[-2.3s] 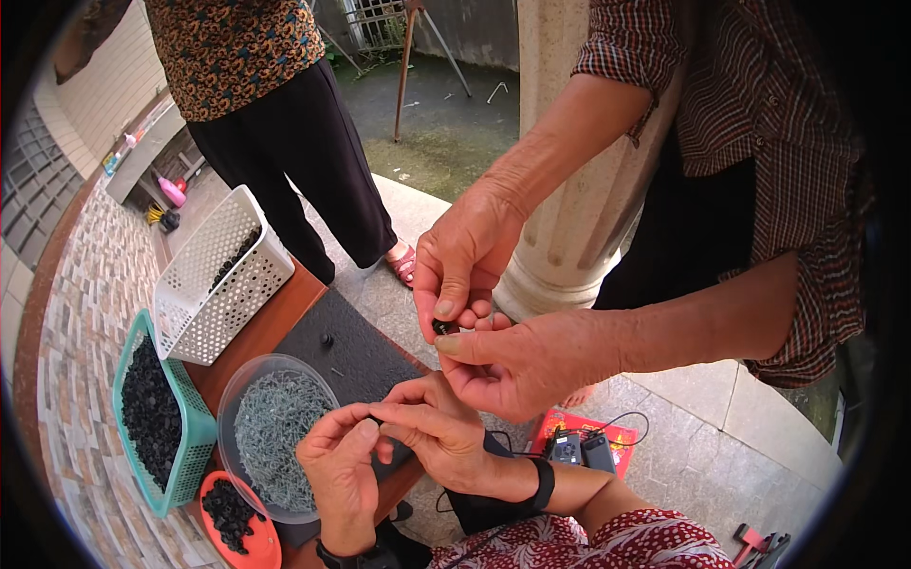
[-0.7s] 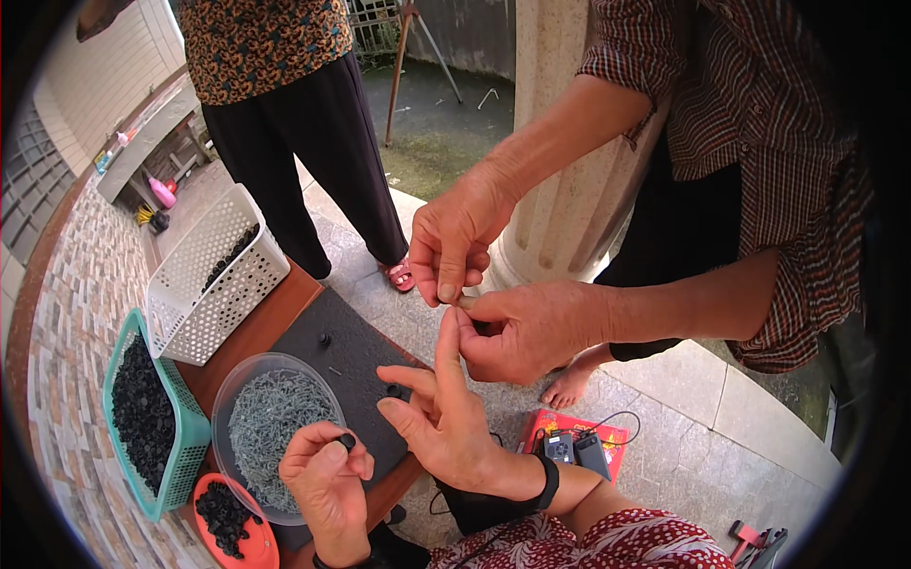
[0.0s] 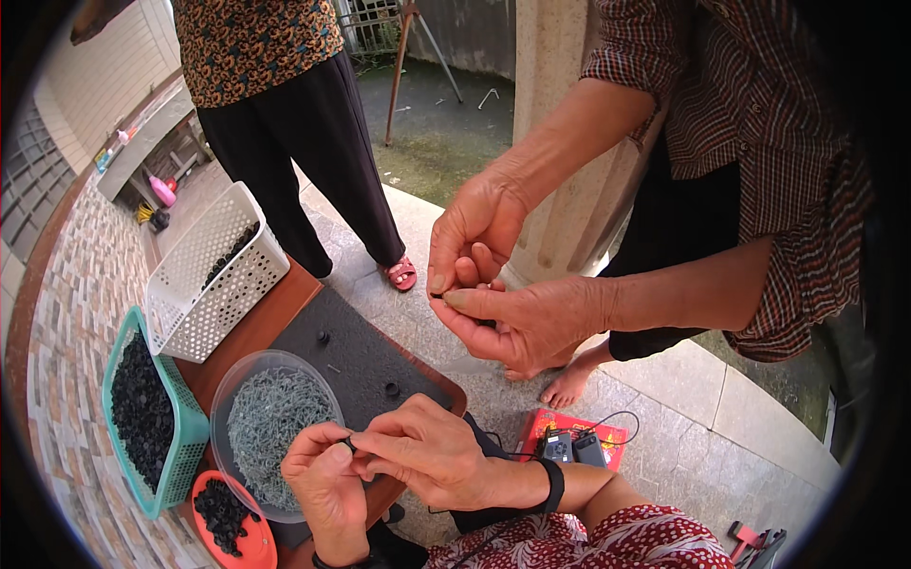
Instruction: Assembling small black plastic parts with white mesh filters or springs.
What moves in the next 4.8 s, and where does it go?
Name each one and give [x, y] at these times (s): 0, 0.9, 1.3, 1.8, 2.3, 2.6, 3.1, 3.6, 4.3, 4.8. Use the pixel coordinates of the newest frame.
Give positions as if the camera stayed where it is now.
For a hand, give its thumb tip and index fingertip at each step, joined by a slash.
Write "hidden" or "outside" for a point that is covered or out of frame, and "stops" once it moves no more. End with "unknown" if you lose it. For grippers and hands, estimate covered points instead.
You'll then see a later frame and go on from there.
small black plastic cap: [349, 444] [350, 453] [350, 459] [358, 459] [351, 459] [355, 462] [347, 459] [322, 428] [306, 417] [308, 408]
left hand: [336, 447]/[338, 433] [350, 458]/[348, 443] [354, 462]/[345, 448] [358, 472]/[344, 449] [353, 471]/[337, 448] [363, 475]/[343, 450] [353, 470]/[333, 450] [324, 438]/[304, 420] [303, 424]/[299, 408] [300, 413]/[296, 400]
right hand: [376, 468]/[357, 435] [376, 462]/[355, 440] [378, 467]/[357, 448] [378, 462]/[360, 441] [371, 464]/[356, 444] [373, 461]/[357, 443] [366, 465]/[353, 446] [340, 432]/[331, 413] [323, 418]/[316, 406] [323, 411]/[315, 396]

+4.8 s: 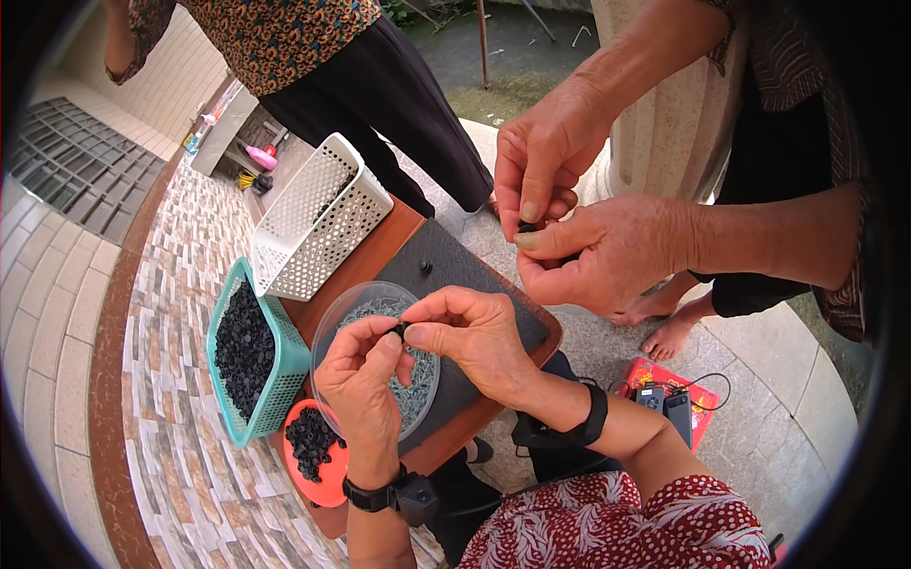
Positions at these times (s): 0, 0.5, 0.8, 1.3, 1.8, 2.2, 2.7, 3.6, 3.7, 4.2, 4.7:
small black plastic cap: [399, 330] [403, 325] [406, 323] [398, 329] [394, 335] [401, 333] [400, 336] [401, 346] [401, 345] [392, 350] [399, 353]
left hand: [391, 335]/[389, 322] [392, 329]/[392, 319] [399, 332]/[396, 312] [397, 338]/[381, 315] [400, 347]/[381, 325] [405, 347]/[388, 326] [407, 348]/[390, 330] [405, 357]/[393, 341] [406, 358]/[394, 342] [398, 361]/[382, 345] [405, 365]/[387, 350]
right hand: [413, 333]/[407, 318] [415, 327]/[410, 314] [419, 324]/[415, 310] [416, 331]/[410, 316] [410, 339]/[404, 323] [413, 338]/[407, 325] [409, 342]/[408, 331] [407, 344]/[404, 335] [408, 343]/[405, 334] [404, 350]/[401, 342] [408, 355]/[405, 346]

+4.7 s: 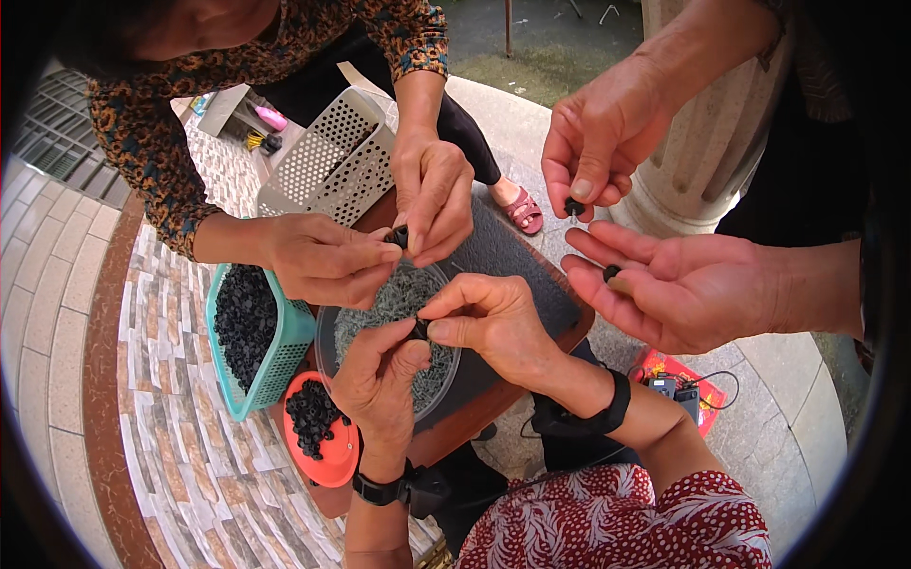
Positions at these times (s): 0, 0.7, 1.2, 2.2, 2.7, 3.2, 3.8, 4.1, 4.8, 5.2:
small black plastic cap: [420, 329] [413, 329] [415, 324] [410, 325] [402, 321] [400, 315] [393, 311] [390, 313] [382, 314] [383, 309]
left hand: [425, 343]/[406, 324] [418, 341]/[404, 312] [422, 336]/[405, 304] [417, 336]/[401, 307] [404, 333]/[388, 314] [403, 330]/[389, 306] stops
right hand: [430, 331]/[427, 321] [426, 332]/[423, 320] [429, 324]/[427, 313] [420, 325]/[416, 314] [413, 323]/[409, 313] [410, 318]/[406, 306] [404, 311]/[397, 298] [401, 314]/[396, 301] [392, 311]/[387, 299] [394, 307]/[389, 295]

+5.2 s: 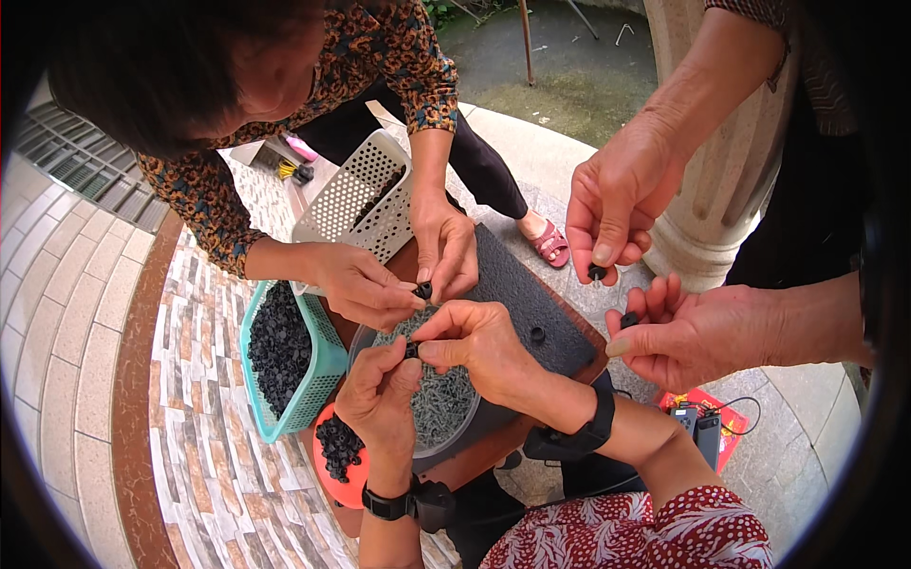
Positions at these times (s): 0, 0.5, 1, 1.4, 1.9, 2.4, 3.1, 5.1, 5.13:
small black plastic cap: [411, 350] [414, 349] [414, 349] [416, 351] [415, 359] [416, 362] [420, 370] [423, 390] [420, 389]
left hand: [417, 362]/[402, 344] [416, 360]/[404, 342] [419, 359]/[404, 339] [420, 362]/[407, 345] [421, 371]/[404, 353] [422, 373]/[406, 356] [424, 383]/[407, 365] [396, 389]/[424, 367] [390, 387]/[423, 366]
right hand: [421, 348]/[417, 337] [423, 348]/[419, 338] [424, 347]/[420, 335] [423, 352]/[419, 340] [427, 359]/[422, 348] [428, 362]/[422, 349] [433, 373]/[427, 364] [474, 399]/[465, 393] [474, 399]/[465, 393]

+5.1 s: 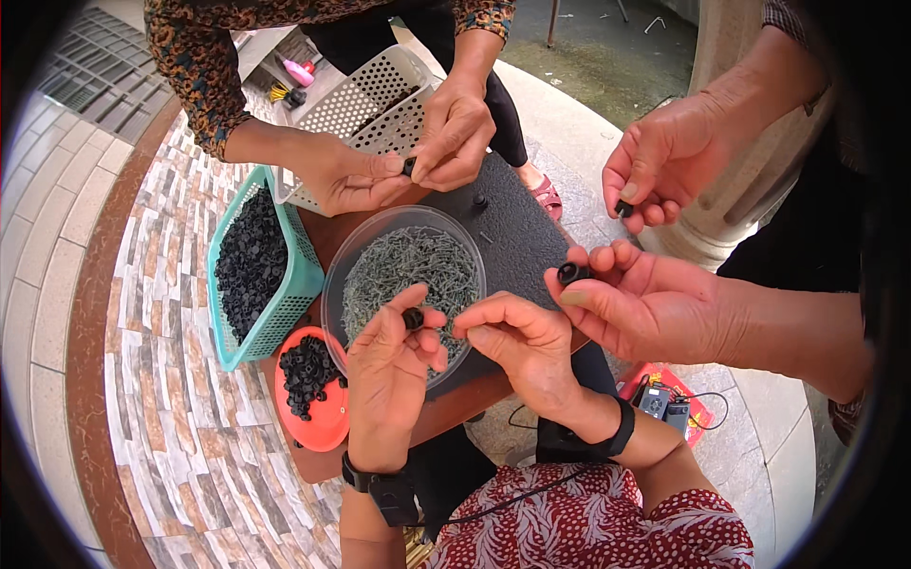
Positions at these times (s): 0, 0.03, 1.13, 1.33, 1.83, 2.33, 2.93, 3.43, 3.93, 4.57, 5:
small black plastic cap: [413, 319] [409, 318] [293, 256] [294, 247] [294, 231] hidden hidden hidden hidden hidden hidden
small black plastic cap: [571, 273] [571, 273] [571, 273] [571, 273] [571, 273] [571, 273] [571, 273] [571, 273] [571, 273] [592, 252] [596, 284]
left hand: [382, 313]/[416, 292] [375, 311]/[414, 291] [280, 245]/[299, 242] [280, 236]/[297, 232] [280, 221]/[294, 217] [285, 199]/[299, 193] [280, 165]/[291, 156] [254, 250]/[261, 241] [568, 230]/[568, 224] [574, 261]/[590, 243] [600, 298]/[601, 280]
right hand: [469, 336]/[461, 327] [468, 336]/[460, 327] [515, 343]/[508, 336] [516, 346]/[509, 338] [515, 350]/[509, 342] [568, 430]/[576, 350] [589, 308]/[609, 232] [663, 330]/[655, 329] [705, 220]/[727, 175] [624, 253]/[636, 215] [629, 290]/[635, 260]

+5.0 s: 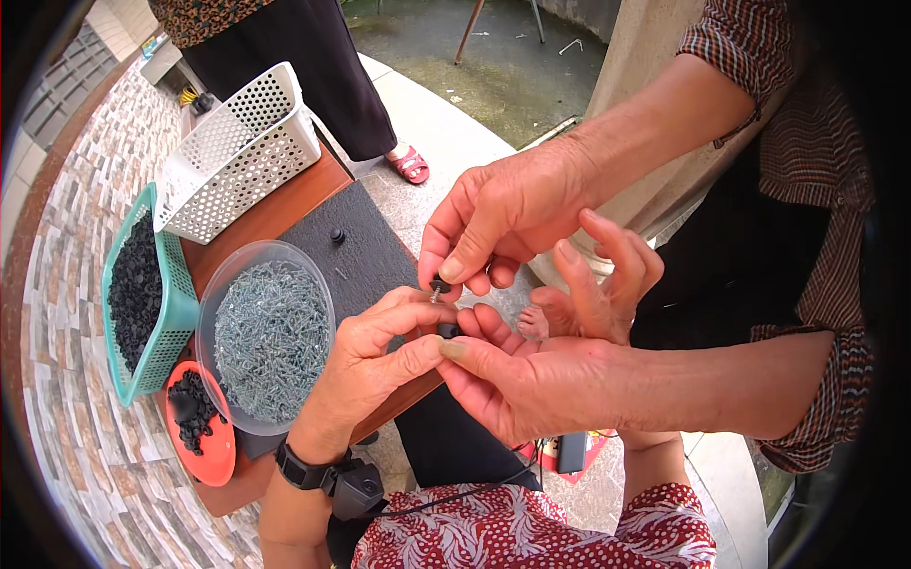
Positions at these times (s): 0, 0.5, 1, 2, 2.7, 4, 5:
small black plastic cap: [447, 330] [377, 317] [356, 342] [396, 321] hidden hidden [397, 278]
left hand: [448, 347]/[455, 324] [388, 341]/[389, 303] [341, 352]/[370, 328] [387, 328]/[397, 306] [382, 296]/[425, 256] [402, 330]/[465, 266] [402, 300]/[399, 248]
right hand: [489, 332]/[494, 302] [479, 325]/[453, 310] [428, 424]/[420, 383] [402, 409]/[414, 339] [426, 414]/[436, 347] [424, 416]/[425, 362] [413, 429]/[411, 378]

